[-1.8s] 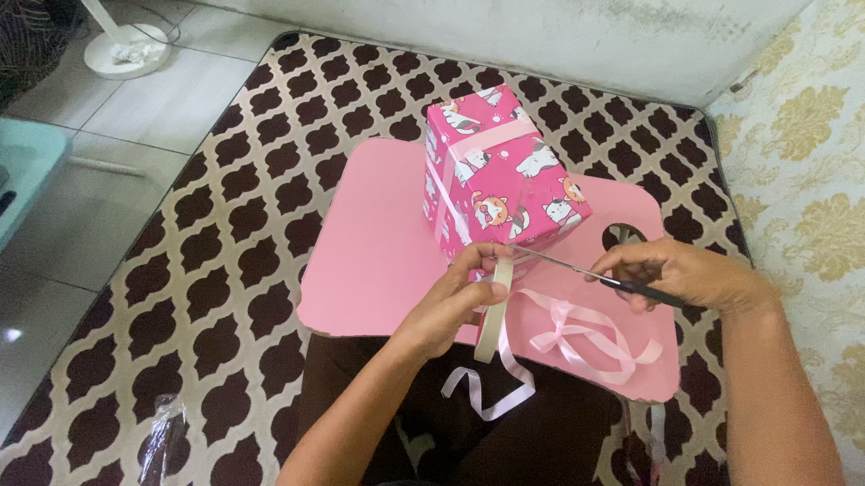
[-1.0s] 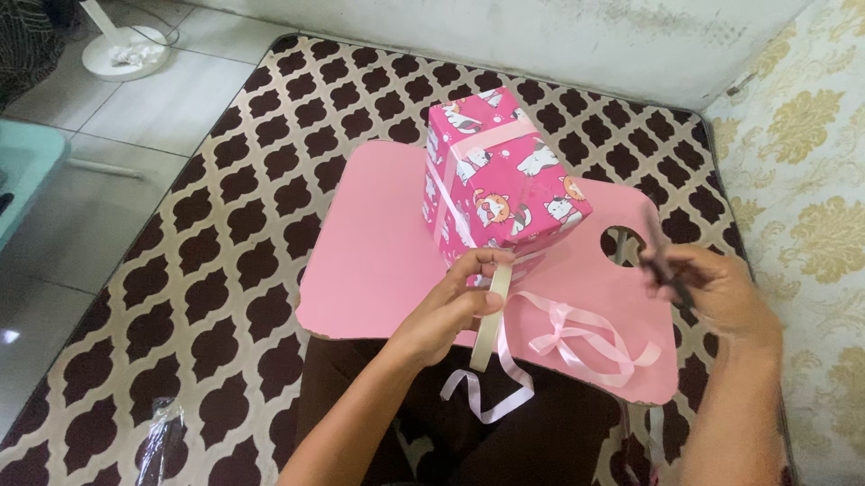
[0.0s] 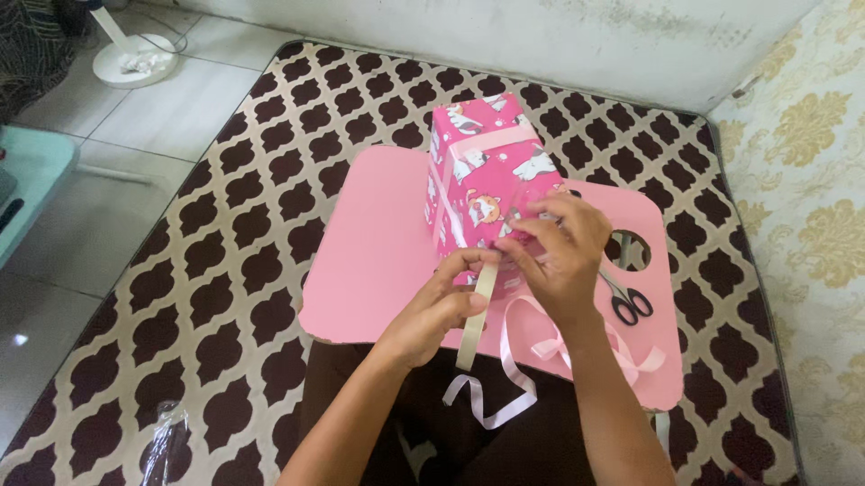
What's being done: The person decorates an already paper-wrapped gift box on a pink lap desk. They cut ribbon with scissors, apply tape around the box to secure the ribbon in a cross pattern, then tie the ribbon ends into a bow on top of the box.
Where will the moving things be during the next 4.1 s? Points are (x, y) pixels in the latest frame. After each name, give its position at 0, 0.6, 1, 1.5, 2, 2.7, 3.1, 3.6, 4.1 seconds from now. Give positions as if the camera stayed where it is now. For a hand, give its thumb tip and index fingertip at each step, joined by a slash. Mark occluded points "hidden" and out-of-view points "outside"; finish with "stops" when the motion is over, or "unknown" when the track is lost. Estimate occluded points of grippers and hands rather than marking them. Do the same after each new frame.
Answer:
pink cat-print gift box: (489, 178) (498, 193) (527, 202) (528, 214) (504, 206) stops
roll of clear tape: (476, 316) (407, 203) (430, 217) (497, 356) (520, 356) (517, 366) (470, 354) (504, 387) (488, 404)
left hand: (477, 305)/(491, 263) (379, 181)/(410, 153) (425, 195)/(446, 163) (494, 365)/(540, 315) (521, 363)/(560, 317) (524, 318)/(525, 314) (470, 193)/(478, 194) (479, 236)/(492, 242) (512, 218)/(513, 221)
right hand: (491, 241)/(516, 222) (535, 238)/(536, 230) (603, 222)/(602, 213) (579, 145)/(573, 136) (529, 110)/(510, 104) (504, 409)/(504, 391) (489, 363)/(471, 366) (548, 328)/(516, 335) (508, 342)/(500, 318)

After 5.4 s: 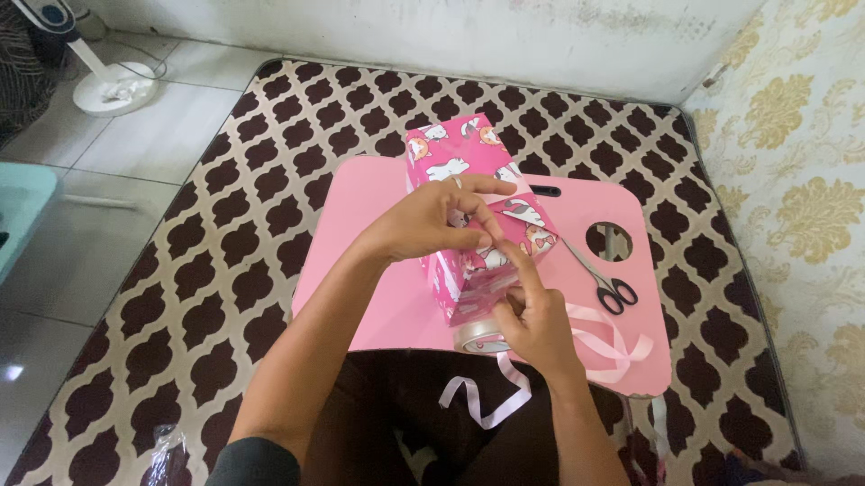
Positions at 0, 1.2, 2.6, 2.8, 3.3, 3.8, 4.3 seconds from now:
pink cat-print gift box: (480, 209) (480, 213) (496, 192) stops
roll of clear tape: (482, 336) (486, 320) (510, 319) (511, 322) (530, 327) (537, 329) (539, 336)
left hand: (485, 247)/(495, 240) (488, 250)/(490, 209) (430, 258)/(429, 237) (485, 327)/(488, 285) (506, 337)/(496, 306) (511, 338)/(499, 306) (516, 351)/(506, 322)
right hand: (506, 303)/(505, 240) (519, 297)/(517, 241) (538, 350)/(560, 315) (528, 363)/(557, 339) (513, 362)/(540, 355) (509, 361)/(534, 361) (515, 374)/(537, 372)

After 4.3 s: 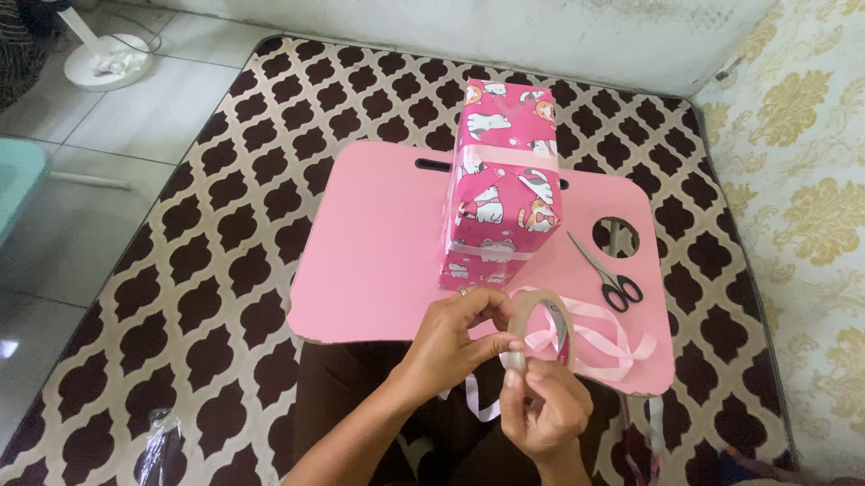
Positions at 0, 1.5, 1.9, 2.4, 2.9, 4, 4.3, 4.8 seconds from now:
roll of clear tape: (541, 332) (541, 327) (548, 329) (553, 319) (547, 323) (562, 306) (565, 308) (557, 310)
left hand: (518, 346)/(508, 317) (502, 326)/(497, 307) (505, 329)/(507, 310) (512, 317)/(509, 297) (502, 311)/(495, 303) (524, 308)/(520, 283) (525, 312)/(521, 292) (507, 296)/(505, 282)
right hand: (515, 369)/(538, 367) (511, 364)/(538, 371) (512, 361)/(537, 369) (520, 357)/(554, 363) (514, 361)/(539, 365) (523, 335)/(545, 340) (527, 340)/(545, 341) (521, 342)/(547, 344)

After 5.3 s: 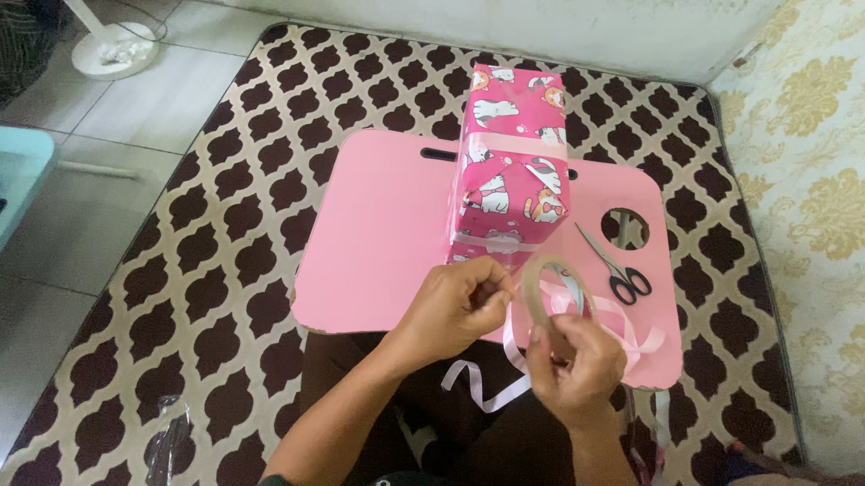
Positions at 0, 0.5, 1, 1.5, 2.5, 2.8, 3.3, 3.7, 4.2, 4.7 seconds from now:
pink cat-print gift box: (511, 173) (511, 173) (511, 173) (511, 169) (507, 163) (514, 158) stops
roll of clear tape: (556, 300) (547, 297) (566, 287) (587, 260) (580, 265) (564, 262) (545, 279) (524, 278) (493, 282) (476, 289)
left hand: (508, 300)/(505, 296) (516, 274)/(504, 272) (515, 196)/(501, 196) (517, 158)/(499, 161) (541, 239)/(552, 194) (515, 242)/(547, 201) (522, 235)/(546, 192) (541, 306)/(503, 230) (516, 286)/(507, 230) (485, 271)/(499, 243)
right hand: (533, 326)/(567, 315) (545, 310)/(568, 295) (576, 293)/(578, 264) (598, 245)/(574, 215) (590, 247)/(561, 217) (577, 258)/(576, 224) (564, 275)/(562, 257) (545, 279)/(553, 265) (608, 261)/(603, 252) (628, 298)/(640, 279)

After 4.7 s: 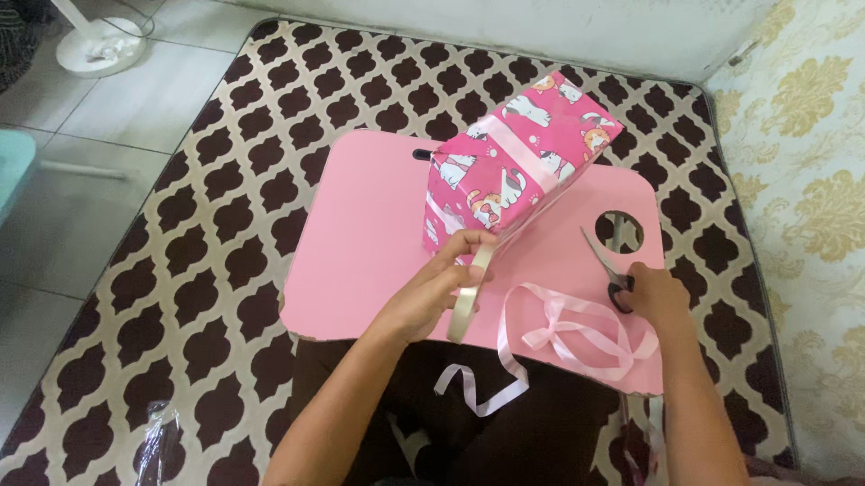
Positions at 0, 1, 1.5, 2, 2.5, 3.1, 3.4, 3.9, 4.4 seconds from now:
pink cat-print gift box: (514, 162) (521, 166) (522, 165) (521, 168) (521, 168) (521, 167) (513, 177) (574, 212) (528, 198)
roll of clear tape: (469, 293) (491, 293) (494, 292) (451, 300) (459, 303) (451, 303) (425, 272) (440, 268) (414, 272)
black-handled scissors: (611, 273) (614, 270) (618, 265) (645, 275) (639, 278) (624, 286) stops
left hand: (478, 275)/(493, 246) (499, 270)/(508, 240) (500, 268)/(512, 239) (456, 280)/(467, 248) (463, 285)/(474, 256) (454, 285)/(464, 252) (398, 237)/(427, 234) (416, 235)/(448, 233) (412, 266)/(425, 235)
right hand: (623, 298)/(635, 279) (632, 288)/(603, 266) (632, 281)/(606, 261) (650, 291)/(647, 263) (573, 230)/(591, 200) (506, 226)/(520, 208) (544, 122)/(581, 66) (626, 210)/(638, 147) (642, 193)/(626, 178)

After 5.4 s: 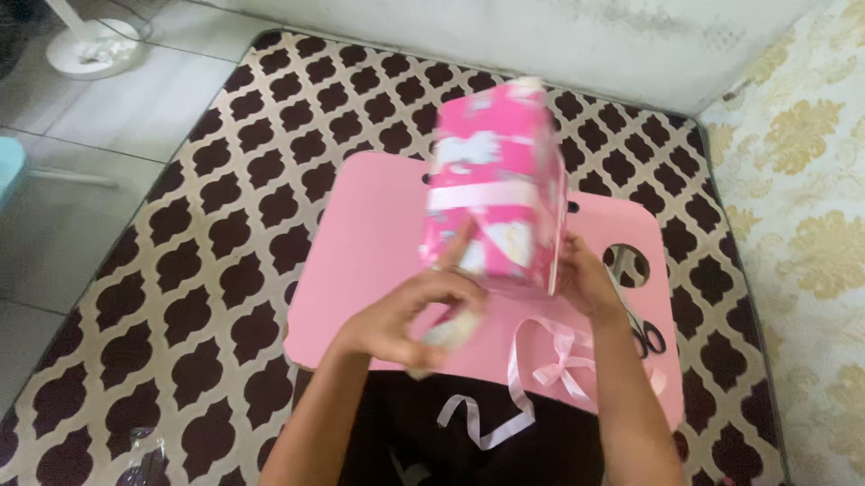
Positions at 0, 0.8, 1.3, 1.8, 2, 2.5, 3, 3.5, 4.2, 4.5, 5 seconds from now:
pink cat-print gift box: (495, 189) (511, 206) (512, 214) (507, 224) (504, 222) (504, 222) (504, 222) (504, 222) (499, 223) (501, 222) (511, 218)
roll of clear tape: (447, 335) (497, 354) (436, 358) (448, 365) (489, 369) (520, 393) (547, 388) (568, 332) (566, 324) (563, 324) (547, 332)
left hand: (440, 354)/(473, 307) (497, 389)/(530, 331) (426, 377)/(466, 316) (439, 385)/(461, 303) (492, 407)/(478, 317) (494, 356)/(487, 353) (514, 307)/(509, 304) (514, 201)/(502, 202) (496, 209)/(488, 208) (499, 213)/(478, 190) (521, 291)/(537, 243)
right hand: (561, 247)/(551, 229) (543, 241)/(543, 225) (541, 171)/(555, 122) (570, 175)/(593, 129) (558, 322)/(542, 318) (506, 446)/(509, 435) (543, 421)/(567, 386) (583, 338)/(566, 297) (581, 318)/(566, 285) (576, 322)/(559, 291) (565, 325)/(550, 291)

